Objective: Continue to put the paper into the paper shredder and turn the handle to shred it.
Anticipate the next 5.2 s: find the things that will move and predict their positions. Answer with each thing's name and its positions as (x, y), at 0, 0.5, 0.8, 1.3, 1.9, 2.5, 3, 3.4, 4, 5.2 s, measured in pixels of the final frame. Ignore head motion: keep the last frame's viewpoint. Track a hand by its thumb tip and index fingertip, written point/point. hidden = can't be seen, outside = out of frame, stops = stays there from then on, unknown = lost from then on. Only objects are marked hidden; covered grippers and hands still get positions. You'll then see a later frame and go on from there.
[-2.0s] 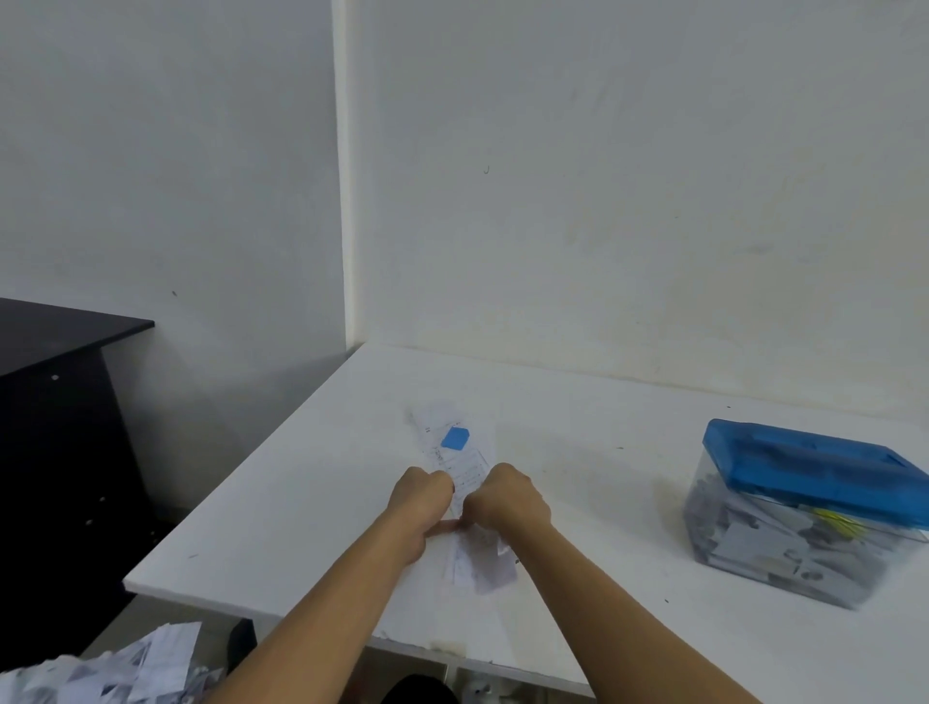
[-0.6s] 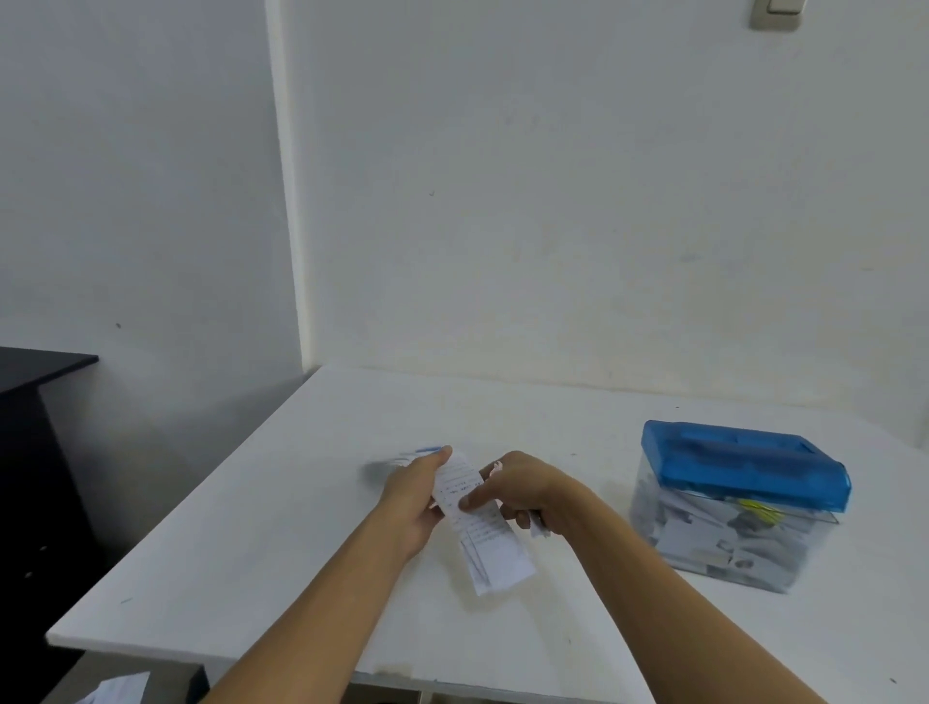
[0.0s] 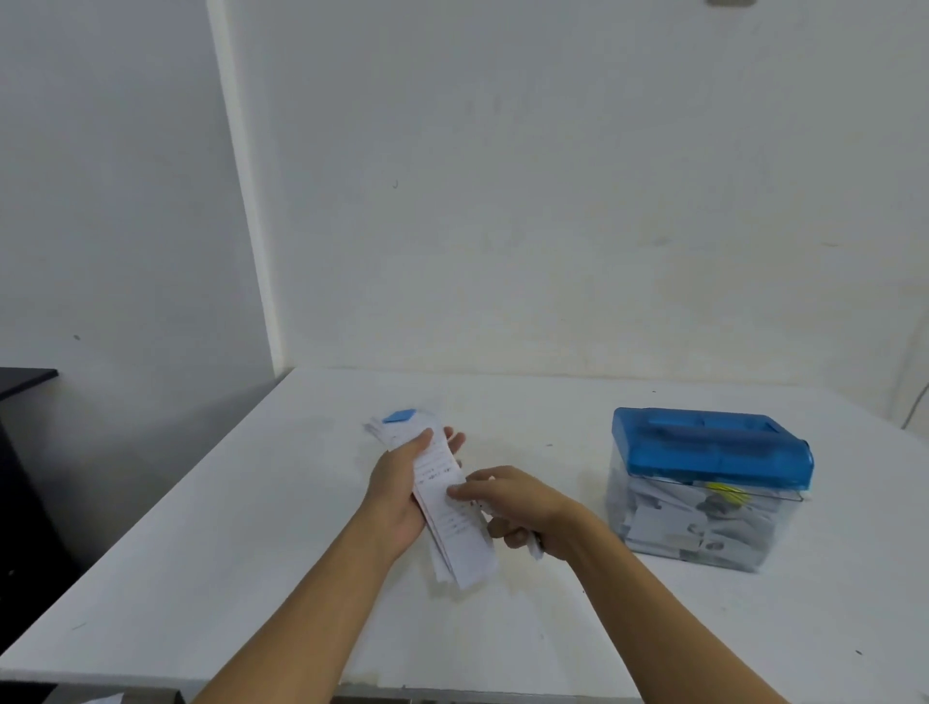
white paper strips with blue sticker: (436, 486) (465, 487) (531, 452) (751, 334) (763, 342) (761, 376) (766, 381) (776, 380) (777, 380) (838, 411)
hand-crank paper shredder with blue lid and clear bin: (705, 485) (705, 485) (705, 485) (705, 485) (705, 485) (705, 485) (705, 485) (707, 493) (712, 496) (735, 496)
small crumpled white paper scrap: (534, 546) (565, 563) (616, 540) (795, 451) (823, 475) (829, 483) (833, 489) hidden hidden outside
left hand: (434, 437)/(450, 431) (449, 428)/(461, 420) (485, 379)/(505, 382) (699, 334)/(695, 328) (705, 395)/(707, 372) (711, 424)/(698, 404) (712, 421)/(691, 399) (714, 422)/(693, 398) (710, 425)/(698, 399) (790, 472)/(698, 442)
right hand: (454, 494)/(455, 507) (471, 517)/(468, 533) (519, 488)/(519, 506) (700, 356)/(689, 361) (717, 405)/(704, 395) (720, 422)/(727, 425) (821, 489)/(786, 439) (766, 507)/(764, 485) (768, 506)/(778, 511) (807, 423)/(868, 447)

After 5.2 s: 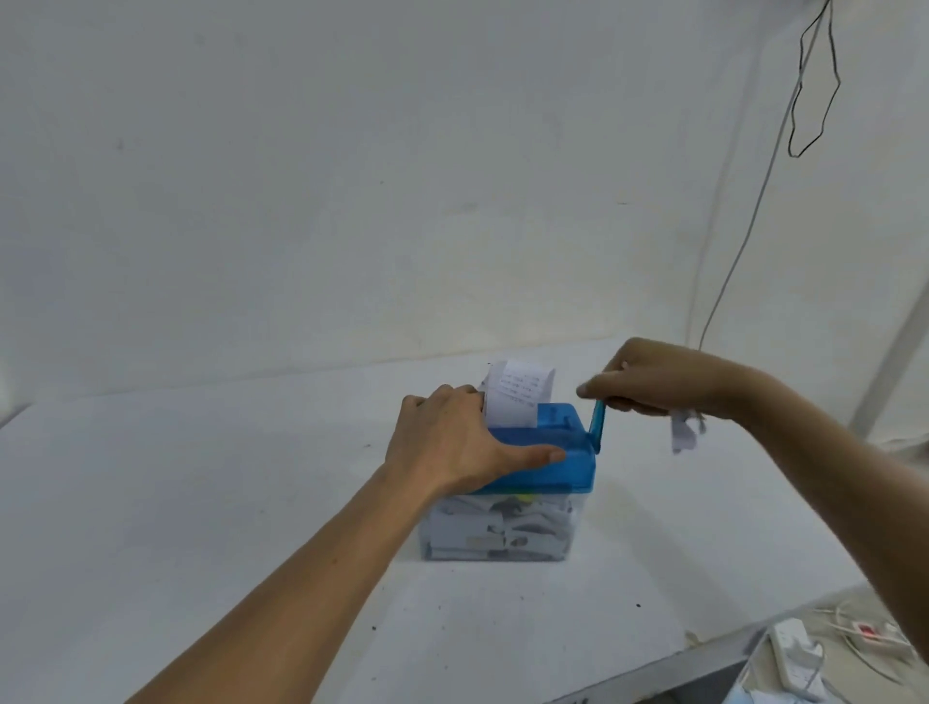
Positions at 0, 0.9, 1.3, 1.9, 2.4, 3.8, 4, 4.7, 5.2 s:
small crumpled white paper scrap: (685, 430) (672, 546) (632, 446) (603, 485) (617, 539) hidden hidden (636, 457) (664, 473)
left hand: (562, 447)/(491, 424) (566, 440)/(484, 417) (572, 446)/(491, 422) (558, 451)/(500, 414) (568, 457)/(506, 415) (603, 440)/(502, 346) (601, 448)/(506, 349) (565, 485)/(516, 342) (566, 490)/(520, 345)
right hand: (578, 390)/(626, 407) (600, 445)/(637, 495) (585, 361)/(607, 393) (558, 439)/(570, 453) (579, 486)/(578, 502) (607, 442)/(625, 452) (602, 414)/(632, 446) (559, 393)/(582, 416) (583, 470)/(575, 450)

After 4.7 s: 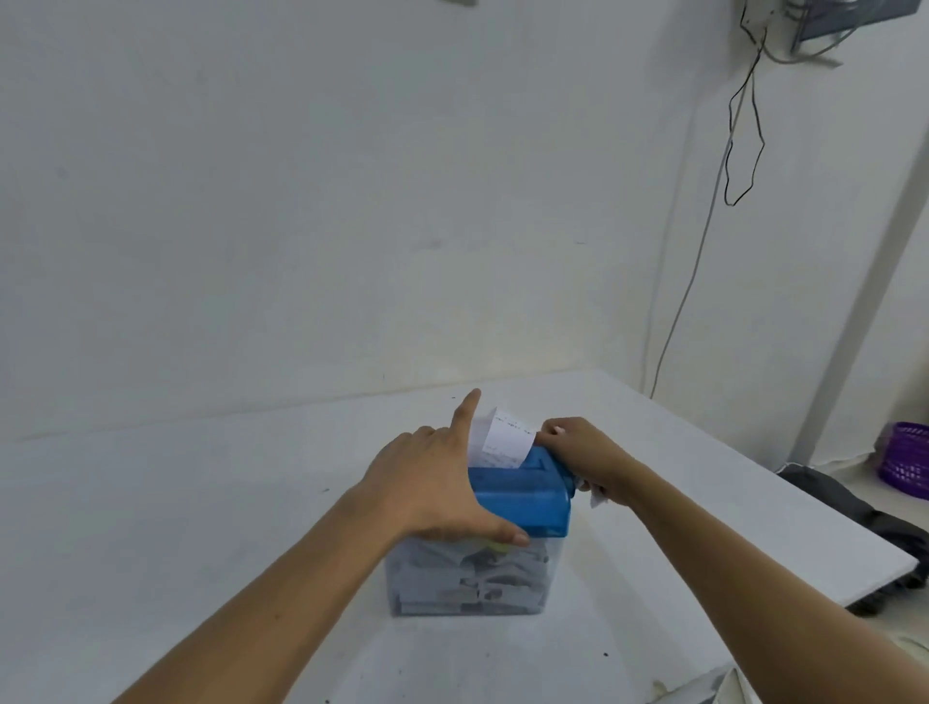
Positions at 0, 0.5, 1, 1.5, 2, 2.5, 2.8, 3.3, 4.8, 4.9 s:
white paper strips with blue sticker: (501, 438) (501, 438) (501, 438) (501, 438) (501, 438) (501, 438) (501, 438) (501, 438) (447, 441) (448, 431)
hand-crank paper shredder with blue lid and clear bin: (476, 534) (476, 535) (477, 535) (478, 526) (469, 521) (447, 496) (450, 496) (427, 519) (425, 538) (424, 536)
small crumpled white paper scrap: (598, 496) (625, 513) (658, 533) (697, 557) (610, 542) (578, 548) (570, 552) hidden (570, 472) (571, 458)
left hand: (529, 532)/(478, 383) (530, 537)/(482, 387) (529, 538)/(478, 395) (523, 528)/(469, 415) (515, 520)/(465, 418) (483, 484)/(433, 400) (481, 492)/(429, 407) (473, 514)/(420, 430) (486, 515)/(423, 379) (486, 510)/(415, 380)
right hand: (522, 433)/(545, 455) (548, 511)/(539, 490) (540, 544)/(552, 551) (568, 555)/(599, 559) (545, 458)/(534, 496) (523, 528)/(528, 528) (548, 550)/(536, 544) (580, 472)/(581, 494) (497, 424)/(510, 444) (514, 400)/(515, 430)

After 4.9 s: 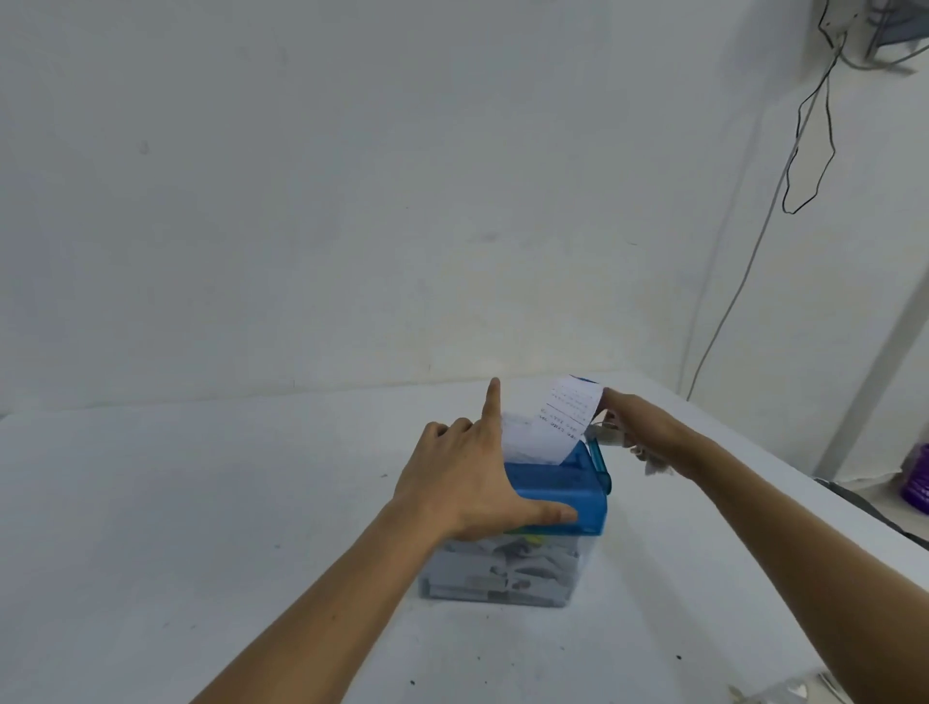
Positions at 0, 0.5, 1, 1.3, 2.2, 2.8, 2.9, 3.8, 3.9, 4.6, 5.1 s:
white paper strips with blue sticker: (552, 428) (529, 437) (523, 426) (523, 417) (520, 410) (532, 402) (536, 400) (521, 363) (512, 360) (498, 355) (522, 358)
small crumpled white paper scrap: (652, 462) (644, 508) (629, 496) (616, 489) (604, 470) (629, 480) (623, 482) hidden hidden hidden hidden
left hand: (578, 509)/(498, 374) (574, 483)/(497, 377) (516, 443)/(474, 363) (515, 440)/(473, 359) (552, 460)/(482, 432) (560, 466)/(518, 430) (562, 469)/(522, 435) (566, 477)/(515, 455) (563, 477)/(518, 456) (546, 474)/(510, 454) (551, 469)/(507, 458)
right hand: (591, 400)/(594, 430) (568, 431)/(593, 460) (554, 426)/(562, 445) (542, 429)/(539, 436) (550, 429)/(554, 425) (542, 441)/(533, 420) (540, 427)/(532, 412) (533, 425)/(529, 430) (510, 408)/(516, 420) (479, 399)/(490, 399) (493, 371)/(501, 388)

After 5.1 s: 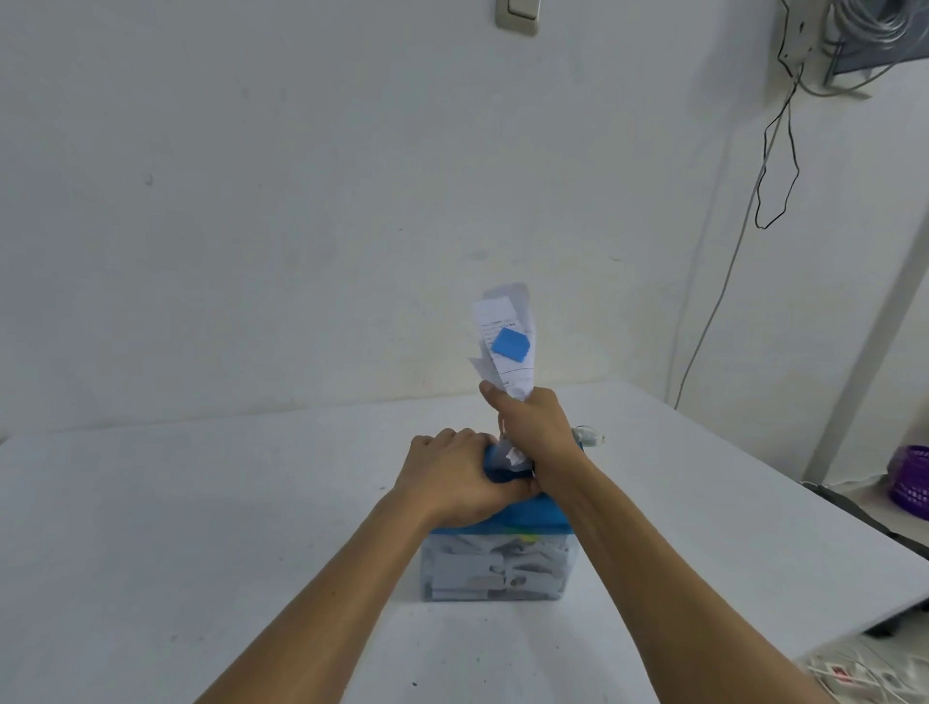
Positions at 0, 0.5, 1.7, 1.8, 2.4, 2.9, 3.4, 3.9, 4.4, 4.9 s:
white paper strips with blue sticker: (511, 370) (557, 371) (534, 349) (523, 346) (590, 376) (748, 304) (650, 347) (563, 408) (535, 429) (528, 424)
left hand: (540, 474)/(499, 466) (529, 472)/(503, 449) (551, 494)/(516, 451) (551, 494)/(503, 468) (541, 491)/(509, 455) (548, 486)/(499, 447) (547, 481)/(507, 425) (558, 484)/(523, 439) (560, 491)/(518, 447) (560, 488)/(514, 454)
right hand: (483, 383)/(491, 399) (522, 378)/(527, 390) (512, 365)/(530, 413) (506, 369)/(533, 415) (562, 371)/(557, 406) (726, 301)/(705, 325) (630, 384)/(627, 397) (599, 449)/(564, 365) (566, 463)/(558, 447) (569, 522)/(568, 521)

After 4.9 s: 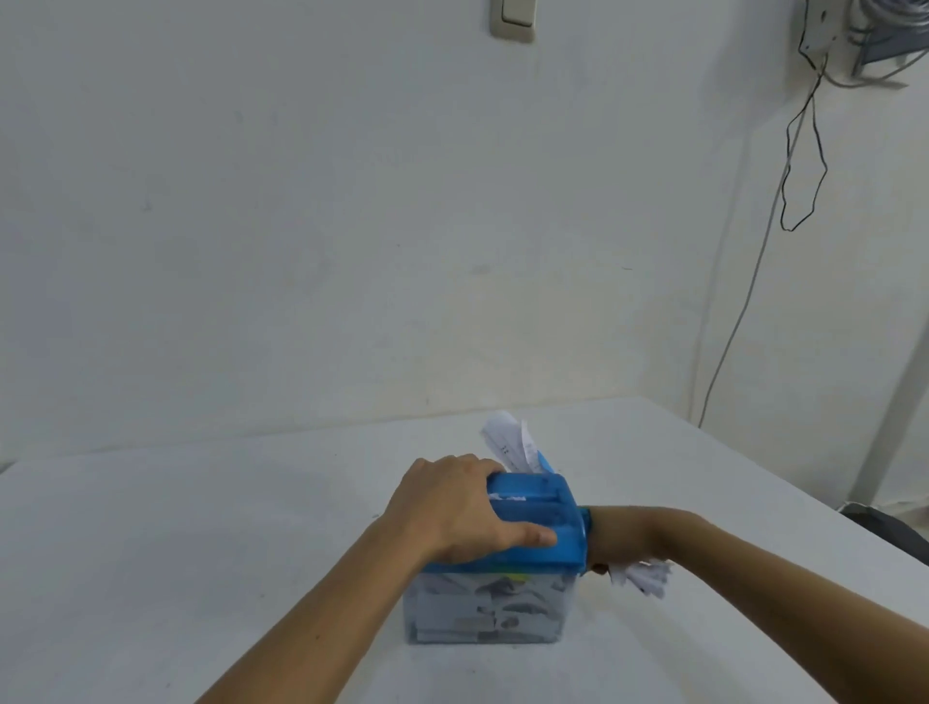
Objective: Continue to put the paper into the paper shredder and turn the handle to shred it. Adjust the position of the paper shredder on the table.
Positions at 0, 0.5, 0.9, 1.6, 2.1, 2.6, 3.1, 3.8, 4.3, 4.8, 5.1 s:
white paper strips with blue sticker: (525, 453) (674, 627) (566, 514) (585, 470) (580, 430) (597, 438) (584, 467) (589, 505) (668, 499) (632, 453) (374, 480)
hand-crank paper shredder with blue lid and clear bin: (492, 563) (496, 581) (495, 588) (499, 573) (498, 580) (493, 577) (492, 577) (501, 594) (493, 608) stops
left hand: (554, 530)/(508, 487) (557, 539)/(516, 480) (558, 529)/(521, 496) (557, 538)/(516, 484) (556, 555)/(510, 465) (536, 568)/(499, 476) (537, 565)/(498, 475) (539, 601)/(505, 487) (537, 600)/(496, 487) (538, 478)/(490, 431) (355, 423)/(396, 467)
right hand: (570, 563)/(568, 563) (596, 633)/(617, 626) (607, 611)/(602, 581) (554, 494)/(557, 517) (569, 480)/(569, 483) (567, 470)/(574, 468) (569, 537)/(570, 512) (588, 604)/(586, 604) (668, 492)/(659, 462) (652, 464)/(634, 475) (381, 484)/(350, 534)

